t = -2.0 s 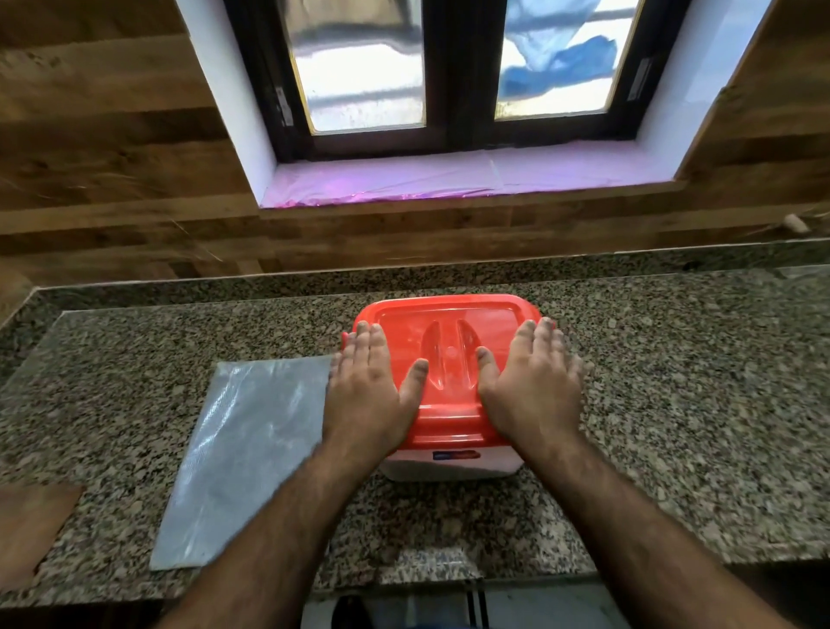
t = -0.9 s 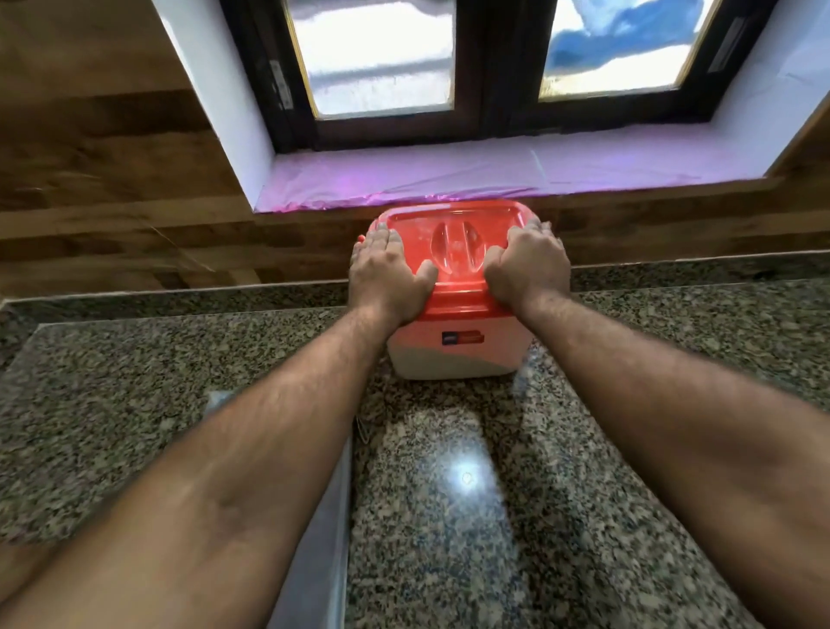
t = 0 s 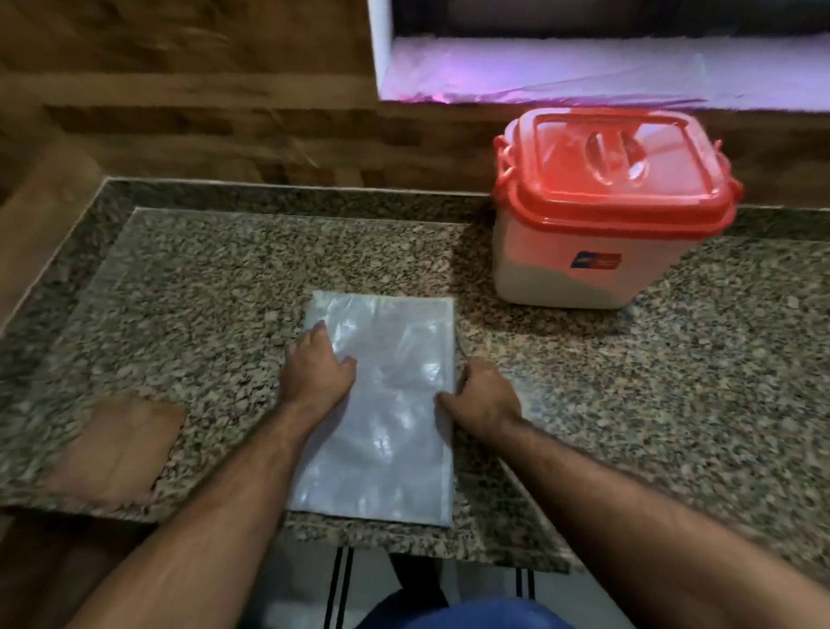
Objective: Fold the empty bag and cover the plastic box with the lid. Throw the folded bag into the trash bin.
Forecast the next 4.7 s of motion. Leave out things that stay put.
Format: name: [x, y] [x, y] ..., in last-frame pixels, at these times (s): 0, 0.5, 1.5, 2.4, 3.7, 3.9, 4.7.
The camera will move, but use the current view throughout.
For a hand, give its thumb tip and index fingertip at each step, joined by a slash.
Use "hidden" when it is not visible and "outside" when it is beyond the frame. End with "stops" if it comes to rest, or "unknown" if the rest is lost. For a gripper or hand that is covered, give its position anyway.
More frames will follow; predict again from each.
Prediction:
empty translucent white bag: [379, 407] [357, 402] [377, 422] [382, 357] [286, 548] outside outside
left hand: [352, 359]/[321, 334] [302, 385]/[312, 363] [276, 375]/[296, 378] [352, 329]/[360, 326] [195, 607]/[187, 607] outside outside
right hand: [440, 392]/[462, 381] [440, 394]/[445, 374] [460, 392]/[449, 383] [466, 325]/[512, 307] [312, 520]/[287, 501] outside/[221, 624] outside

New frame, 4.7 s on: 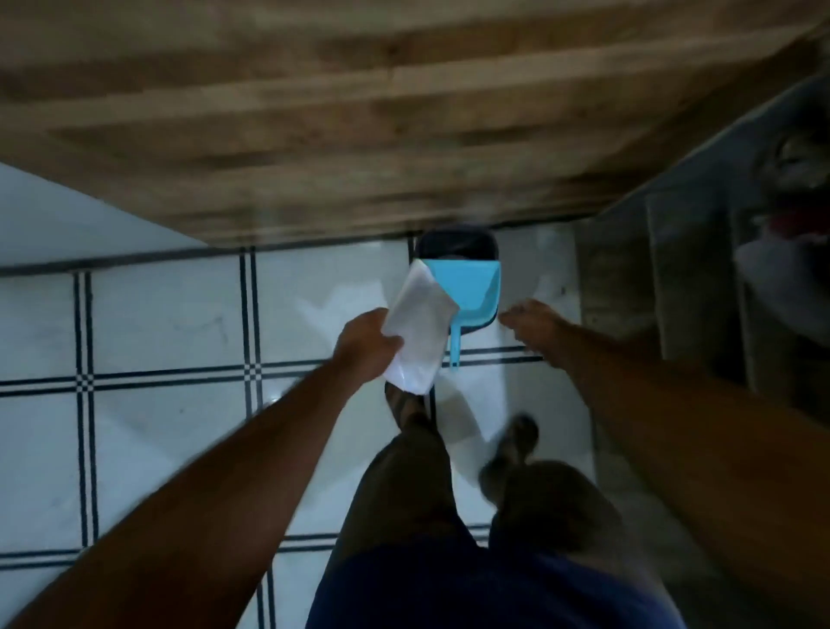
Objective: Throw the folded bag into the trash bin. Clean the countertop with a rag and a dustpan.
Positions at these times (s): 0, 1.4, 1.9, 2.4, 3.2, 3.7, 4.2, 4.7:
empty translucent white bag: [419, 327] [466, 275] [463, 278] [457, 289] [457, 289] hidden hidden hidden
blue dustpan: [469, 293] [549, 302] [570, 283] [730, 218] outside outside outside outside
left hand: [400, 339]/[394, 322] [459, 295]/[459, 286] [461, 283]/[460, 276] [575, 182]/[584, 191] outside outside outside outside
right hand: [502, 311]/[506, 317] [522, 342]/[523, 356] [535, 330]/[534, 339] [654, 313]/[647, 325] outside outside outside outside

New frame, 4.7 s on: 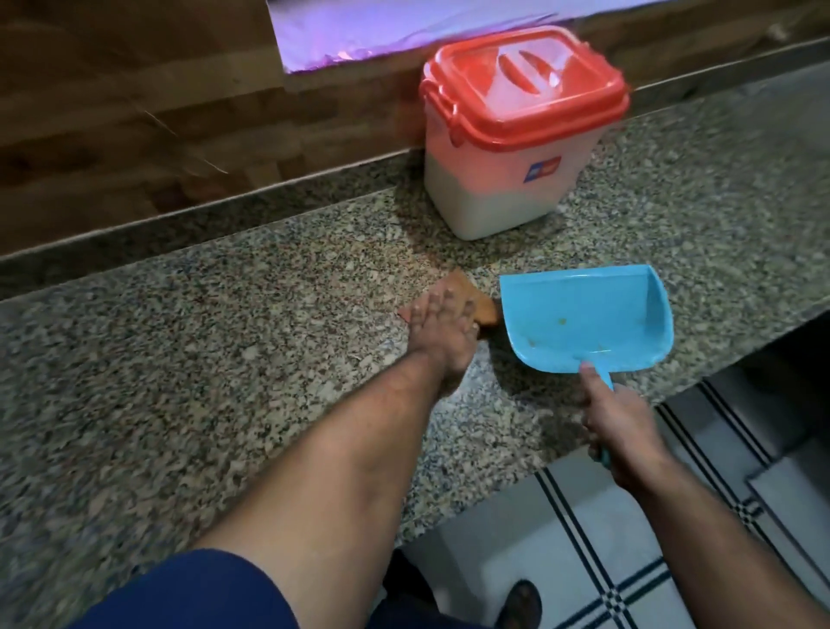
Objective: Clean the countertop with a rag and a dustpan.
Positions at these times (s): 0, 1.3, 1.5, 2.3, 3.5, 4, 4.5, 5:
blue dustpan: [586, 319] [690, 536] [666, 543] [609, 518] [606, 491] [629, 475] [661, 460] [672, 450]
orange rag: [454, 301] [439, 411] [441, 413] [464, 388] [530, 375] [556, 370] [658, 341] [558, 385]
left hand: [472, 321]/[466, 294] [435, 421]/[459, 408] [434, 420]/[460, 416] [499, 395]/[474, 366] [538, 393]/[540, 373] [552, 384]/[570, 349] [658, 351]/[682, 336] [568, 402]/[569, 369]
right hand: [587, 359]/[581, 400] [718, 596]/outside [697, 594]/outside [645, 557]/[660, 619] [631, 527]/[643, 589] [659, 513]/[660, 567] [689, 488]/[701, 540] [707, 468]/[726, 515]

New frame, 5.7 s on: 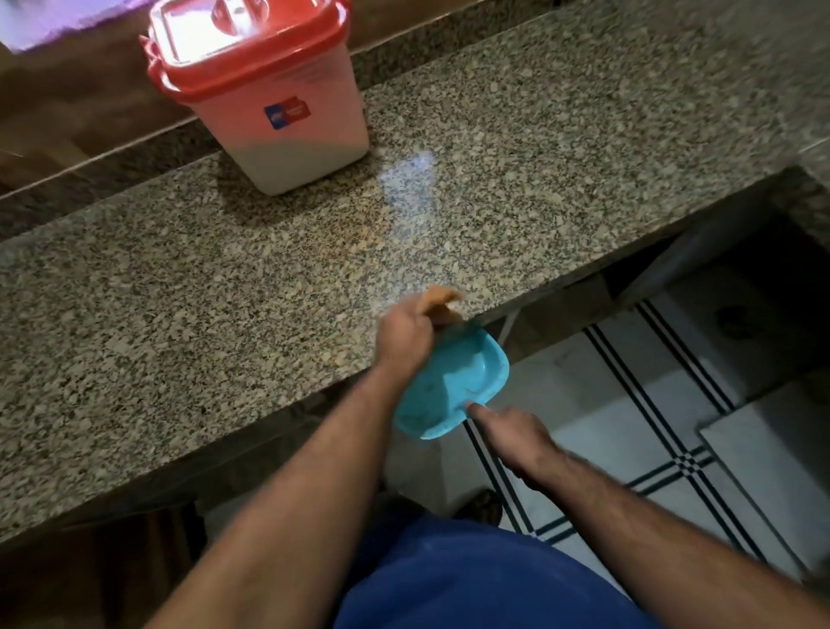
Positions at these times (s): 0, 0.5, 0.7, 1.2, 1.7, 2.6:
blue dustpan: [454, 381] [475, 374] [478, 374] [440, 376] [437, 385] [278, 548]
orange rag: [437, 303] [479, 258] [510, 263] [339, 326] [392, 337] [155, 567]
left hand: [429, 310]/[457, 299] [473, 259]/[481, 261] [518, 273]/[534, 268] [333, 333]/[333, 333] [385, 351]/[409, 336] [139, 576]/[153, 559]
right hand: [470, 399]/[485, 438] [487, 390]/[502, 434] [488, 391]/[502, 433] [466, 391]/[478, 432] [451, 401]/[466, 438] [310, 565]/[354, 580]

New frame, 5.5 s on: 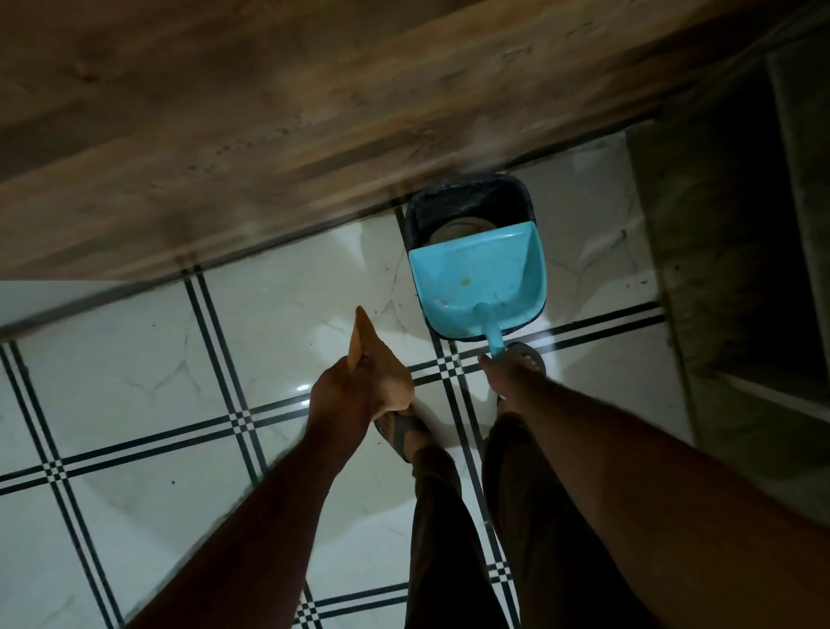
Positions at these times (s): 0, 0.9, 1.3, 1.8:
orange rag: [377, 366] outside hidden hidden
right hand: [478, 352]/[501, 365] outside/[818, 274] unknown

